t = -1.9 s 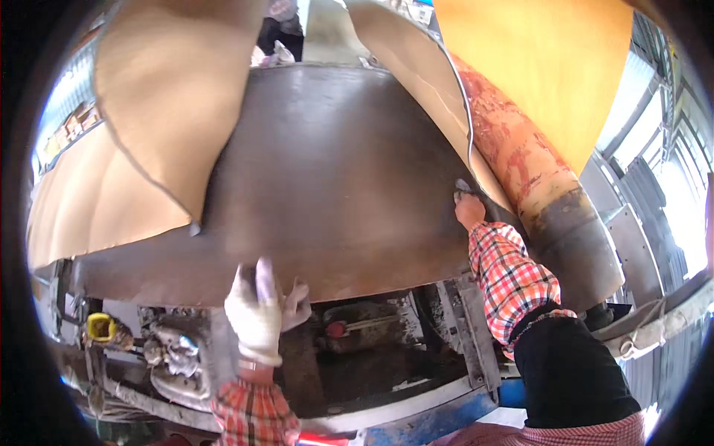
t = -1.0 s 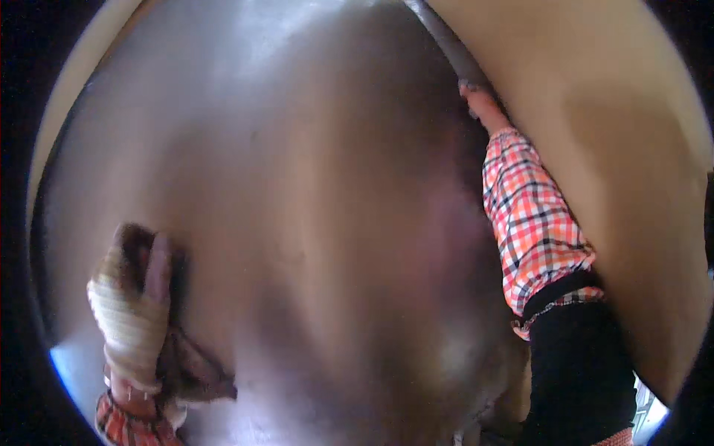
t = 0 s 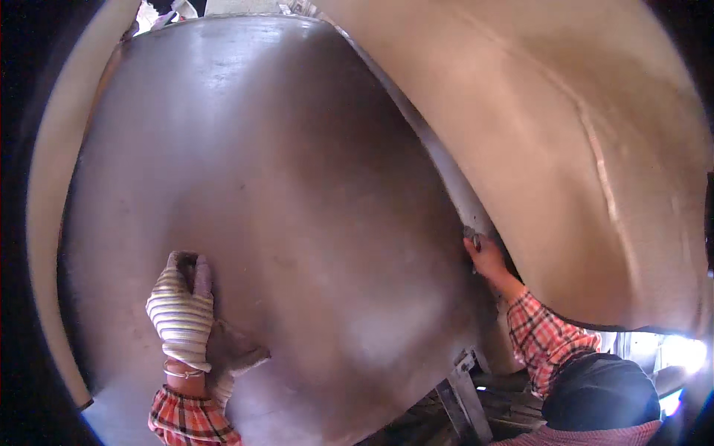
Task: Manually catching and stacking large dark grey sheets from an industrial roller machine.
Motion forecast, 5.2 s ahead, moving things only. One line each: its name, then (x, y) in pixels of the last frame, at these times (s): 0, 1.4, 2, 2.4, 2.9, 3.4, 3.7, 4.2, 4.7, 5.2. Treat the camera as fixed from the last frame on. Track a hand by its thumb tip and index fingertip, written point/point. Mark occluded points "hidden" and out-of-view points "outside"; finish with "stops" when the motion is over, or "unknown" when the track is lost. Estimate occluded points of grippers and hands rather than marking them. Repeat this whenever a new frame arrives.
small grey wiping rag: (471, 236) (434, 144) (357, 63) (386, 65) (387, 61) (396, 92) (341, 66) (255, 39) (314, 35) (313, 37)
striped work glove: (234, 355) (302, 198) (315, 195) (297, 192) (275, 189) (252, 186) (218, 127) (166, 83) (205, 120) (216, 121)
left hand: (201, 262)/(194, 262) (288, 154)/(284, 152) (299, 156)/(293, 153) (289, 184)/(284, 180) (266, 202)/(261, 192) (238, 149)/(235, 147) (214, 99)/(212, 98) (174, 69)/(174, 66) (204, 92)/(203, 91) (211, 100)/(210, 97)
right hand: (466, 236)/(476, 234) (441, 154)/(443, 149) (368, 69)/(370, 69) (384, 69)/(393, 65) (386, 69)/(393, 64) (392, 95)/(403, 95) (379, 110)/(389, 106) (251, 45)/(258, 34) (311, 32)/(319, 26) (316, 41)/(322, 33)

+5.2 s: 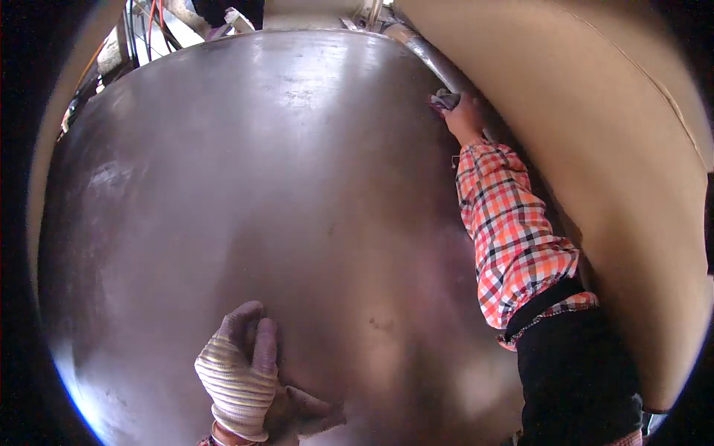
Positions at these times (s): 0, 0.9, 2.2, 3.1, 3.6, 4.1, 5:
small grey wiping rag: (444, 103) (455, 92) (483, 109) (506, 184) (339, 200) (70, 286) hidden
striped work glove: (306, 415) (279, 441) (187, 413) (241, 140) (261, 421) outside outside
left hand: (265, 324)/(258, 308) (235, 351)/(231, 333) (153, 315)/(155, 305) (243, 90)/(238, 87) (243, 384)/(267, 376) outside outside
right hand: (452, 113)/(458, 97) (454, 105)/(473, 89) (469, 130)/(477, 130) (512, 206)/(513, 205) (366, 184)/(377, 178) (75, 300)/(79, 284) outside

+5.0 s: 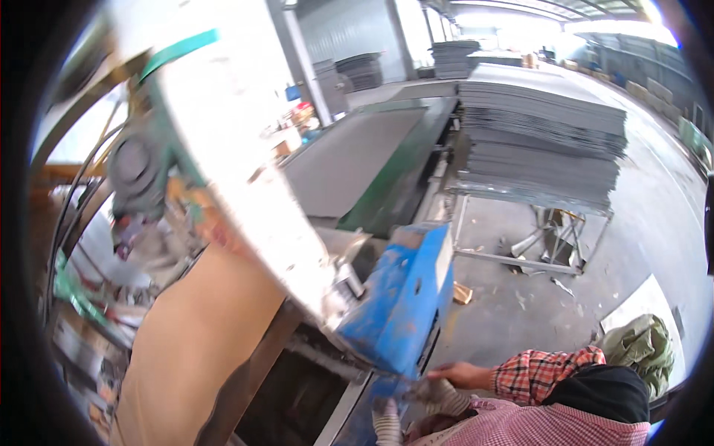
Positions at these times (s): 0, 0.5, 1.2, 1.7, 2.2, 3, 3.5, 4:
striped work glove: (433, 395) (518, 297) (607, 291) (641, 265) (670, 241) (633, 166) (613, 143) (601, 129)
left hand: (395, 400)/(397, 398) (512, 302)/(511, 300) (597, 291)/(600, 290) (632, 263)/(629, 259) (664, 241)/(663, 243) (635, 165)/(636, 168) (621, 144)/(620, 147) (607, 131)/(606, 133)
right hand: (431, 380)/(429, 381) (530, 283)/(523, 279) (605, 291)/(607, 291) (642, 271)/(638, 268) (675, 244)/(672, 239) (634, 173)/(632, 172) (610, 141)/(605, 145) (600, 126)/(596, 129)

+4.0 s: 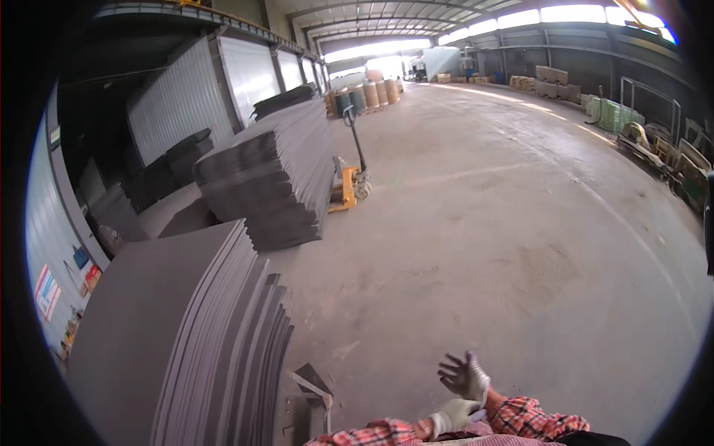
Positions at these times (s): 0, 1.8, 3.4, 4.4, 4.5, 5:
large dark grey sheet: hidden (168, 259) (168, 259) (160, 268) (159, 268) (152, 273)
left hand: (485, 413)/(480, 410) (271, 321)/(272, 324) (174, 293)/(178, 298) (161, 299)/(166, 306) (160, 298)/(165, 304) (137, 271)/(139, 276)
right hand: (467, 354)/(450, 357) (263, 228)/(263, 232) (193, 258)/(198, 260) (190, 265)/(195, 270) (190, 264)/(195, 270) (180, 252)/(181, 256)

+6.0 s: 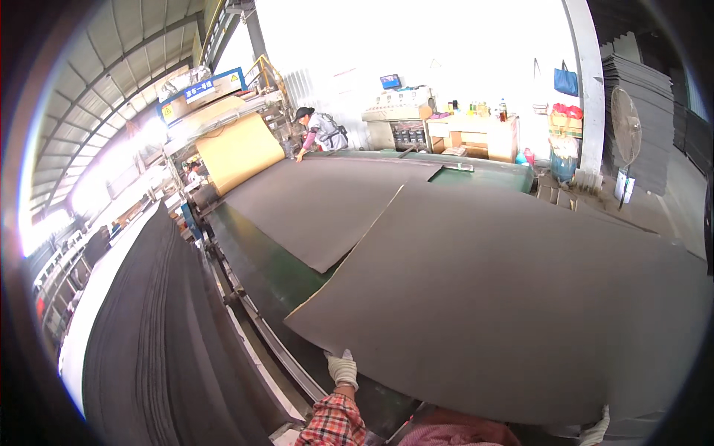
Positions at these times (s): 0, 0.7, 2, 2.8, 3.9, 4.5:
large dark grey sheet: (508, 295) (507, 290) (512, 282) (524, 267) (511, 241) (513, 255)
left hand: (349, 351)/(328, 345) (356, 345)/(328, 338) (355, 338)/(331, 331) (409, 330)/(412, 328) (376, 305)/(385, 310) (453, 334)/(456, 332)
right hand: (608, 404)/(599, 402) (592, 409)/(581, 408) (596, 405)/(584, 405) (635, 369)/(628, 358) (642, 277)/(634, 274) (612, 340)/(616, 329)

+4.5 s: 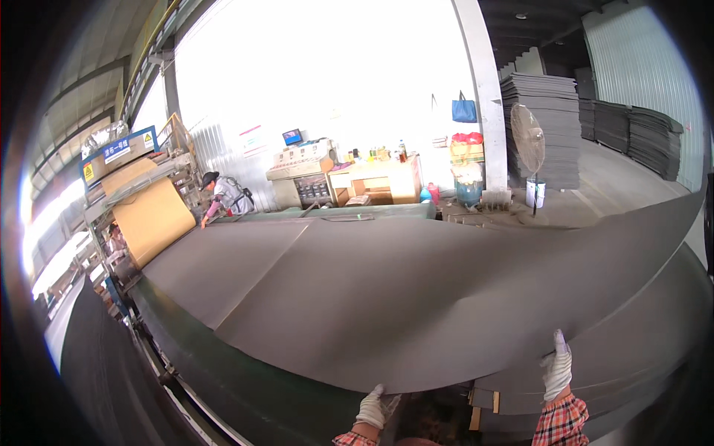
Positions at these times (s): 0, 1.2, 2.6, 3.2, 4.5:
large dark grey sheet: (424, 295) (428, 298) (424, 301) (411, 295) (386, 297)
left hand: (381, 385)/(384, 382) (418, 418)/(422, 420) (413, 393)/(413, 393) (405, 388)/(409, 388) (390, 382)/(394, 384)
right hand: (551, 346)/(553, 335) (513, 382)/(502, 385) (557, 381)/(545, 377) (576, 333)/(565, 327) (583, 372)/(569, 366)

